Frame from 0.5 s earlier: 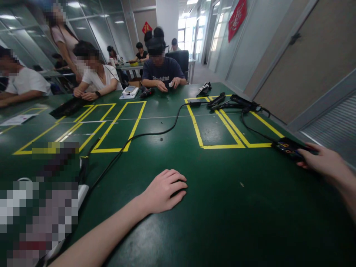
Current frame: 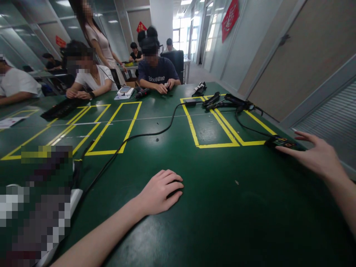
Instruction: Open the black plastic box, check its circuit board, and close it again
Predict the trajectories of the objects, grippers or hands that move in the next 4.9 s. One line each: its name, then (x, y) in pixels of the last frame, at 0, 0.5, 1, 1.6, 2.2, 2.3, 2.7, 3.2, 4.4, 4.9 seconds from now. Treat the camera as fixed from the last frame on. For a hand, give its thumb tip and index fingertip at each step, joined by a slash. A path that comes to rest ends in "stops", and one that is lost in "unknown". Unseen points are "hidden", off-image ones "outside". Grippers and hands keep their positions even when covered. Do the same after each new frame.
black power cord with inline green circuit board: (273, 146) (266, 146) (196, 198) (195, 197) (193, 196) (196, 208) (191, 216) (189, 200) (190, 202) (191, 202)
black plastic box lid: hidden hidden (189, 184) (188, 180) (188, 182) (188, 182) (188, 182) (188, 182) (189, 192) (191, 197)
black plastic box base: hidden hidden (193, 219) (193, 219) (193, 219) (193, 219) (191, 223) (189, 205) (190, 206) (192, 207)
left hand: (182, 192)/(184, 190) (182, 192)/(184, 190) (189, 215)/(193, 188) (189, 209)/(189, 189) (179, 198)/(180, 199) (181, 211)/(181, 208) (178, 229)/(173, 219) (177, 203)/(174, 200) (179, 199)/(185, 189) (187, 184)/(189, 189)

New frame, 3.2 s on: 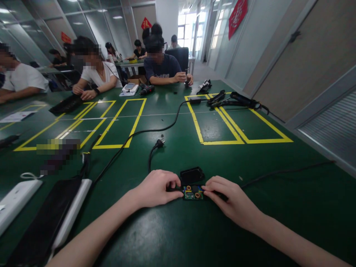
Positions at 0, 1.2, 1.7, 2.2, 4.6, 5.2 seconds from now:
black plastic box lid: (192, 176) (193, 185) (195, 190) hidden hidden (187, 193)
left hand: (182, 196)/(178, 193) (183, 192)/(189, 183) (192, 178)/(193, 183) unknown
right hand: (205, 190)/(206, 199) (205, 193)/(203, 191) (206, 187)/(199, 191) (74, 198)/(71, 196) (175, 193)/(164, 175) (197, 199)/(181, 184)

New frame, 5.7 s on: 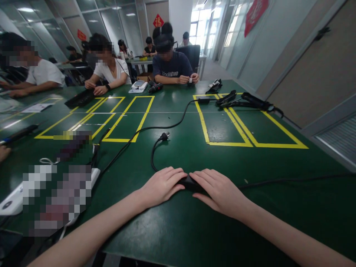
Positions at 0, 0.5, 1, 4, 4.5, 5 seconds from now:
black power cord with inline green circuit board: (192, 185) (194, 186) (192, 185) (263, 145) (221, 160) (209, 161)
black plastic box lid: (191, 182) (194, 184) (192, 182) hidden (172, 166) (178, 163)
black plastic box base: (192, 189) (194, 190) (191, 189) (165, 197) (171, 188) (178, 189)
left hand: (184, 185)/(187, 176) (192, 197)/(190, 176) (191, 191)/(190, 177) (181, 200)/(186, 190) (176, 191)/(185, 173) (154, 166)/(168, 153)
right hand: (195, 188)/(189, 178) (203, 189)/(190, 182) (199, 187)/(193, 181) (246, 151)/(251, 149) (221, 164)/(217, 156) (209, 170)/(202, 158)

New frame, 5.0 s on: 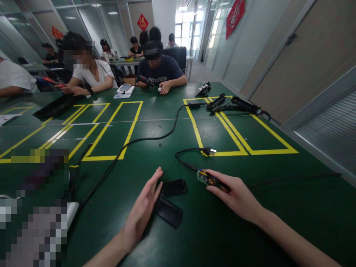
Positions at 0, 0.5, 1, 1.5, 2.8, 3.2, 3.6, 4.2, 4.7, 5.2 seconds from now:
black power cord with inline green circuit board: (206, 178) (182, 206) (182, 205) (183, 204) (178, 194) (179, 193) (184, 211) (181, 207) (183, 203) (184, 203)
black plastic box lid: (174, 188) (178, 188) (175, 188) (187, 188) (181, 180) stops
black plastic box base: (169, 212) (169, 212) (169, 212) (169, 212) (169, 212) (169, 212) (169, 212) (182, 212) (184, 208) (184, 208)
left hand: (145, 197)/(161, 174) (169, 202)/(176, 200) (171, 205)/(175, 203) (173, 207)/(174, 206) (166, 195)/(172, 192) (164, 193)/(169, 191) (163, 209)/(168, 208) (166, 206)/(172, 206) (169, 203)/(171, 207) (165, 205)/(174, 203)
right hand: (208, 189)/(199, 174) (189, 213)/(179, 196) (190, 220)/(178, 196) (191, 213)/(183, 189) (192, 221)/(185, 208) (199, 192)/(195, 193) (205, 208)/(199, 206) (198, 207)/(197, 210) (199, 195)/(192, 193) (199, 202)/(198, 204)

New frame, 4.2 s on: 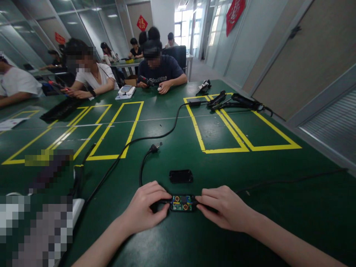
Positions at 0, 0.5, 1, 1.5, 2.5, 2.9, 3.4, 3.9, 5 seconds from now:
black power cord with inline green circuit board: (182, 202) (184, 199) (185, 199) (185, 197) (190, 195) (192, 206) (190, 206) (187, 204) (185, 204)
black plastic box base: (182, 207) (184, 203) (185, 203) (186, 202) (180, 227) (181, 232) (176, 214) (183, 208) (185, 208)
left hand: (167, 202)/(173, 202) (170, 199)/(173, 203) (167, 201)/(175, 199) (169, 200)/(174, 198) (173, 198)/(177, 194) (185, 257)/(181, 206) (178, 221)/(178, 202) (175, 216)/(175, 207) (171, 207)/(171, 212)
right hand: (199, 203)/(198, 206) (199, 191)/(193, 189) (199, 198)/(198, 200) (200, 194)/(198, 198) (204, 203)/(197, 195) (204, 209)/(199, 202) (201, 209)/(196, 204) (202, 205)/(193, 205) (199, 203)/(200, 207)

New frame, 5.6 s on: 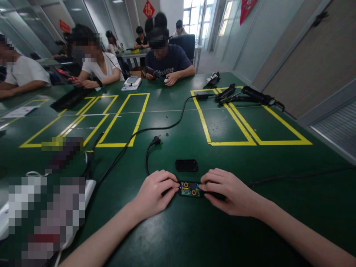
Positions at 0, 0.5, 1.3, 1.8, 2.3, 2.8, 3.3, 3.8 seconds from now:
black power cord with inline green circuit board: (190, 189) (190, 188) (191, 190) (192, 191) (193, 194) (194, 196) (194, 195) (191, 193)
black plastic box lid: (186, 165) (189, 174) (191, 181) (191, 188) (192, 192) (194, 195) (194, 194) (191, 190)
black plastic box base: (190, 193) (190, 192) (191, 194) (192, 195) (192, 199) (194, 201) (193, 200) (191, 197)
left hand: (176, 188)/(179, 191) (182, 198)/(184, 173) (180, 195)/(183, 179) (180, 196)/(186, 188) (187, 195)/(189, 185) (194, 202)/(190, 189) (197, 205)/(194, 186) (196, 200)/(189, 189)
right hand: (207, 191)/(202, 193) (202, 177)/(195, 177) (206, 185)/(198, 183) (201, 198)/(192, 190) (198, 202)/(191, 188) (199, 200)/(192, 191) (199, 199)/(192, 188) (200, 198)/(188, 183)

